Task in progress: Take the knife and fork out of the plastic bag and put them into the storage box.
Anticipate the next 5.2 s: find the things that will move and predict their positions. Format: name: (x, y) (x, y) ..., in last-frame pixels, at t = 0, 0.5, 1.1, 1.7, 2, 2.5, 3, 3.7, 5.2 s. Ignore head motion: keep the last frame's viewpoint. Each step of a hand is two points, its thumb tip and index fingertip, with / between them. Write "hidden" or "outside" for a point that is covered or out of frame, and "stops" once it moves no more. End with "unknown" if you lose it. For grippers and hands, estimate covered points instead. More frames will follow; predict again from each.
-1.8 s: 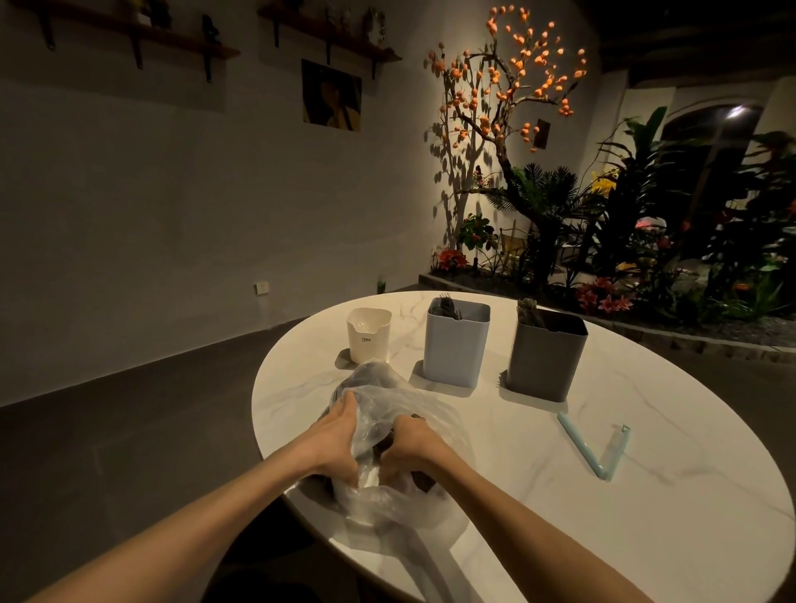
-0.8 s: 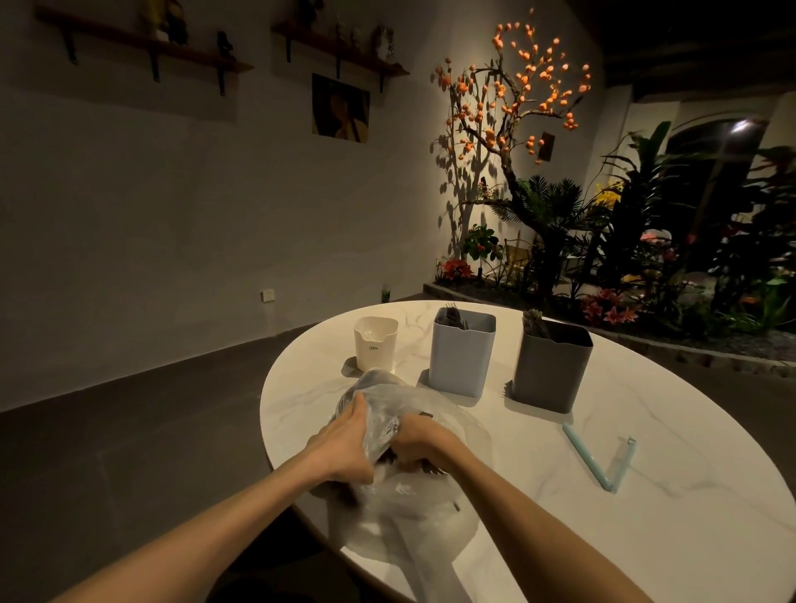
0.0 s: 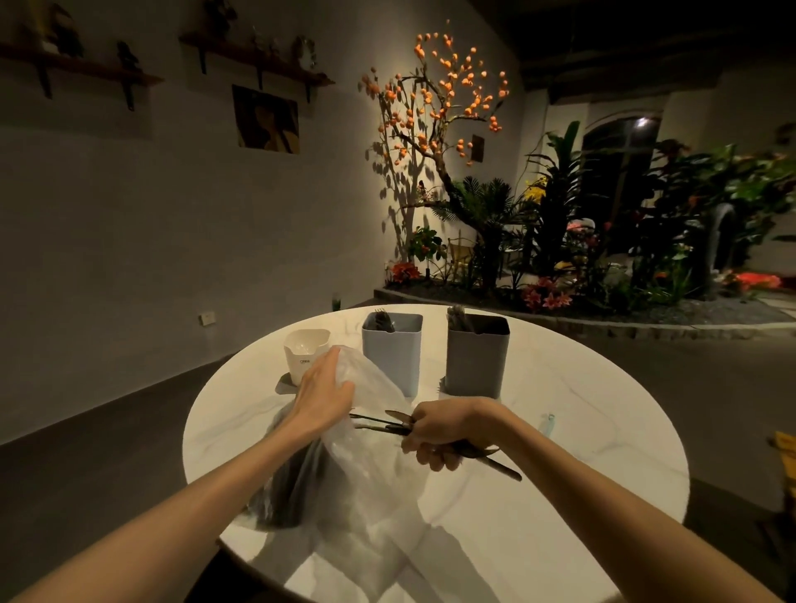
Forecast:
translucent plastic bag: (348, 472) (354, 458) (377, 466) stops
bunch of dark plastic forks and knives: (433, 439) (490, 404) (430, 381) (371, 363) (398, 373) (401, 362) (382, 365) (401, 385) (423, 376)
bunch of clear plastic spoons: hidden hidden hidden (432, 405) (432, 371) (437, 375) (460, 383) (466, 373) (502, 303)
dark plastic knives: hidden hidden hidden (468, 427) (458, 396) (463, 414) (471, 409) (490, 412) hidden
left hand: (348, 378)/(344, 350) (363, 380)/(370, 371) (432, 400)/(422, 425) (386, 350)/(401, 363) (420, 365)/(420, 380) (434, 362)/(438, 378) (415, 364)/(415, 376) (429, 395)/(439, 398) (440, 382)/(445, 390)
right hand: (408, 447)/(414, 447) (472, 419)/(477, 424) (420, 394)/(426, 398) (430, 409)/(429, 419) (429, 373)/(424, 387) (433, 386)/(428, 393) (448, 393)/(442, 400) (462, 375)/(455, 381) (489, 293)/(481, 311)

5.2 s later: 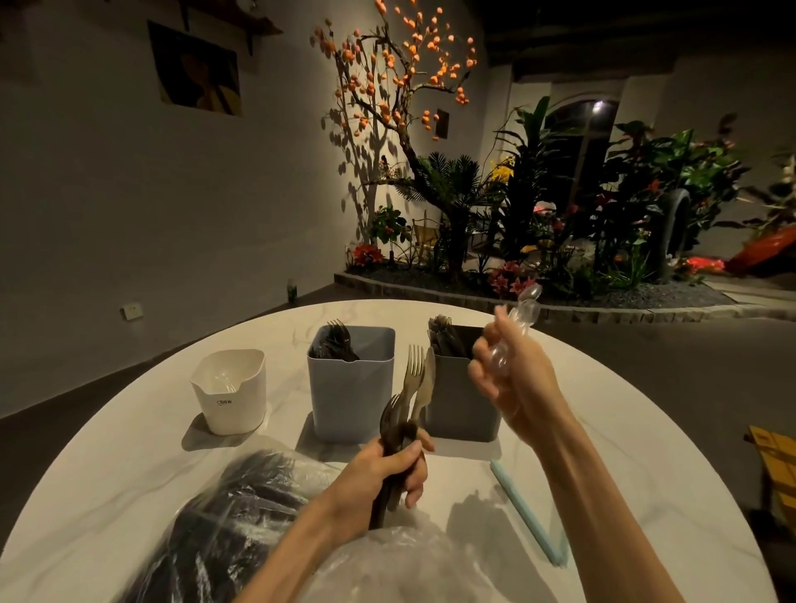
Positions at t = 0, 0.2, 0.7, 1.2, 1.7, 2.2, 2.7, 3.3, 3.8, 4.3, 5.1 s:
bunch of dark plastic forks and knives: (396, 435) (388, 429) (384, 438) (403, 447) (404, 450) (392, 437) (400, 443) (401, 441) (379, 429) (375, 430) (367, 430)
bunch of clear plastic spoons: (515, 326) (470, 386) (435, 432) (481, 398) (465, 401) (468, 419) (469, 429) (454, 421) (440, 418) (432, 417) (416, 412)
left hand: (422, 445)/(430, 456) (427, 432)/(424, 453) (420, 423)/(422, 467) (429, 436)/(442, 459) (417, 430)/(435, 455) (434, 440)/(417, 458) (456, 474)/(439, 464) (443, 454)/(428, 493) (418, 433)/(432, 438) (412, 434)/(422, 435) (406, 429)/(417, 431)
right hand: (496, 309)/(482, 337) (442, 385)/(439, 419) (411, 433)/(418, 464) (443, 402)/(443, 427) (435, 402)/(432, 422) (450, 400)/(424, 414) (464, 397)/(442, 406) (435, 408)/(415, 421) (464, 412)/(427, 422) (446, 412)/(426, 433) (460, 400)/(424, 425)

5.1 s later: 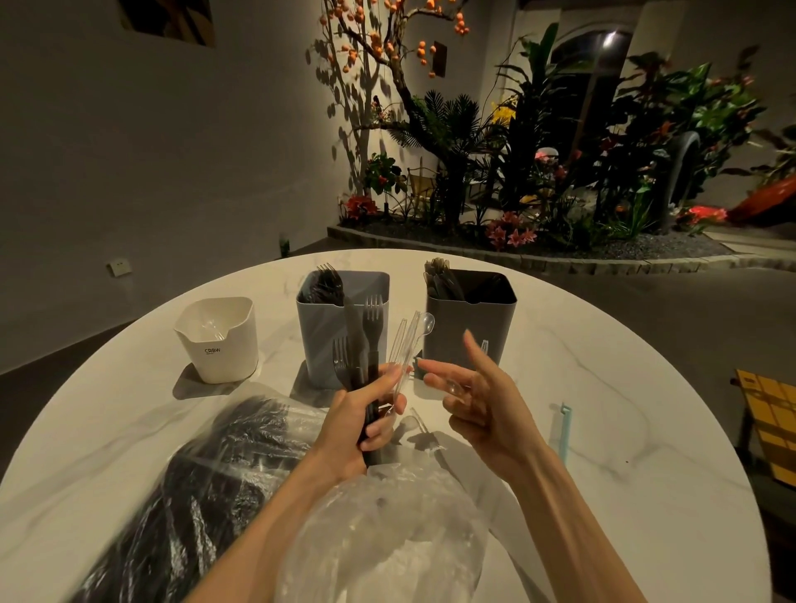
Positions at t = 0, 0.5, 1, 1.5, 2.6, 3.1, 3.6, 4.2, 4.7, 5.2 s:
bunch of dark plastic forks and knives: (361, 373) (367, 376) (381, 383) (366, 374) (371, 373) (383, 380) (378, 380) (386, 386) (402, 385) (414, 391)
bunch of clear plastic spoons: (410, 354) (417, 357) (433, 367) (414, 361) (464, 370) (461, 366) (467, 371) (468, 388) (471, 410) (454, 397)
left hand: (401, 371)/(412, 373) (405, 375)/(419, 379) (418, 390)/(436, 398) (400, 371)/(419, 383) (402, 373)/(417, 385) (414, 381)/(431, 400) (418, 386)/(429, 402) (431, 385)/(430, 412) (457, 424)/(447, 413) (462, 408)/(453, 422)
right hand: (457, 342)/(419, 368) (453, 354)/(438, 378) (474, 342)/(454, 351) (415, 383)/(409, 400) (501, 344)/(483, 362) (458, 341)/(433, 358) (446, 350)/(426, 375) (469, 348)/(453, 372) (488, 350)/(483, 390) (460, 346)/(407, 364)

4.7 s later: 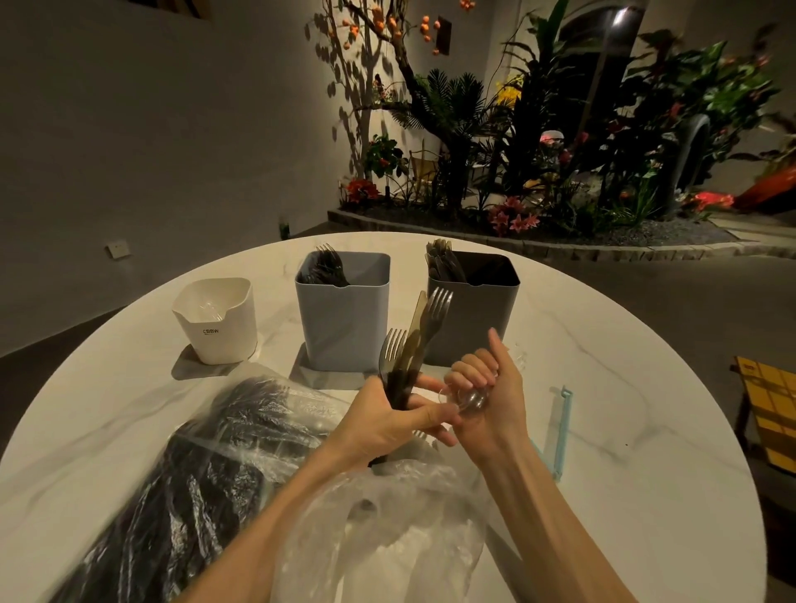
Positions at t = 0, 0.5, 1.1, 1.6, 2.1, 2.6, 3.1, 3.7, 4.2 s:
bunch of dark plastic forks and knives: (403, 367) (415, 372) (399, 367) (393, 368) (381, 370) (370, 363) (366, 360) (360, 348) (382, 349)
bunch of clear plastic spoons: (473, 392) (455, 379) (457, 366) (448, 371) (426, 381) (418, 388) (404, 384) (381, 370) (399, 370)
left hand: (458, 406)/(448, 395) (463, 389)/(454, 404) (436, 373)/(436, 397) (433, 370)/(433, 389) (420, 365)/(406, 407) (410, 366)/(405, 393) (406, 356)/(389, 380) (397, 350)/(383, 365) (428, 370)/(408, 357)
right hand: (490, 332)/(485, 372) (462, 327)/(408, 346) (423, 335)/(400, 352) (486, 323)/(458, 331) (448, 351)/(437, 358) (438, 362)/(416, 366) (410, 355)/(402, 357) (400, 359)/(384, 381) (388, 392)/(376, 398)

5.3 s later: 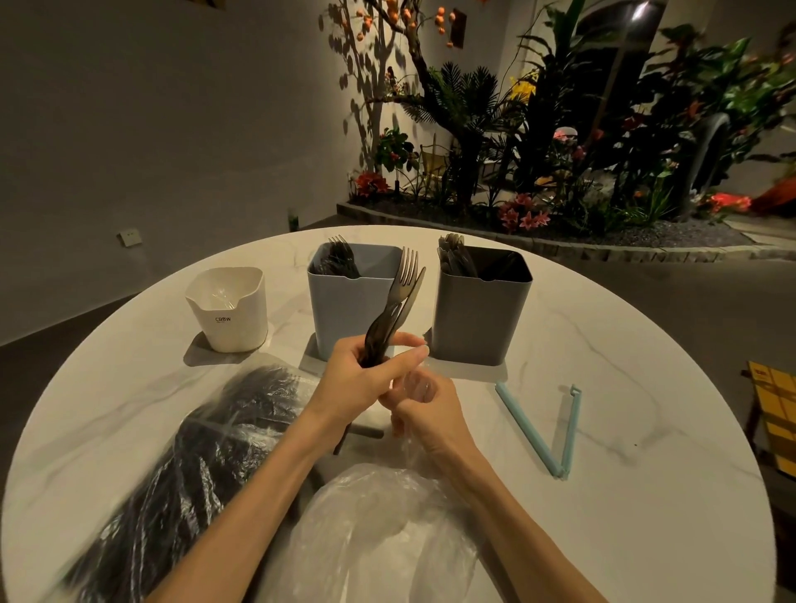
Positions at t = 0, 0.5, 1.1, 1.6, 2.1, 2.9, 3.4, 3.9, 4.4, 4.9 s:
bunch of dark plastic forks and knives: (378, 338) (365, 336) (339, 331) (245, 307) (162, 292) (164, 273) (153, 270) (150, 282) (150, 287) (148, 278)
bunch of clear plastic spoons: (418, 390) (419, 392) (457, 355) (314, 285) (210, 249) (198, 239) (188, 242) (186, 252) (171, 276) (177, 266)
left hand: (424, 343)/(423, 338) (424, 353)/(425, 338) (391, 326)/(389, 342) (320, 330)/(307, 295) (200, 293)/(212, 300) (202, 254)/(206, 282) (191, 257)/(194, 283) (183, 263)/(182, 275) (179, 259)/(203, 275) (167, 247)/(208, 258)
right hand: (375, 391)/(384, 365) (367, 371)/(366, 369) (408, 327)/(418, 354) (268, 249)/(257, 278) (154, 240)/(165, 273) (180, 194)/(207, 179) (167, 188)/(189, 230) (150, 209)/(169, 235) (144, 224)/(163, 247) (160, 210)/(175, 233)

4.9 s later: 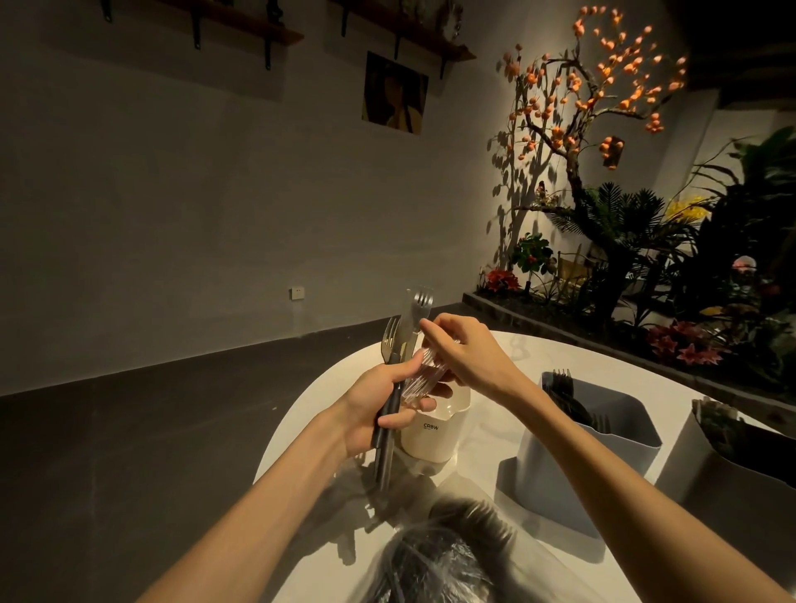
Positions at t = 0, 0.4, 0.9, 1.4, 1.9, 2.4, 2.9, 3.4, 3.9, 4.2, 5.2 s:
bunch of dark plastic forks and knives: (396, 379) (395, 367) (371, 369) (380, 394) (379, 395) (504, 418) (751, 584) outside outside outside (577, 478)
bunch of clear plastic spoons: (425, 375) (428, 363) (437, 358) (424, 393) (428, 395) hidden hidden hidden hidden hidden hidden
left hand: (422, 356)/(448, 370) (419, 350)/(434, 368) (396, 346)/(406, 357) (413, 386)/(406, 371) (400, 375)/(400, 375) (539, 372)/(549, 404) outside outside (752, 486)/outside (741, 495)/(761, 525) (572, 378)/(588, 411)
right hand: (424, 320)/(424, 340) (431, 310)/(431, 331) (429, 307)/(442, 316) (410, 382)/(424, 379) (445, 371)/(439, 374) (539, 311)/(507, 307) outside/(740, 455) outside (771, 526)/(735, 538) (731, 540)/(697, 529) outside

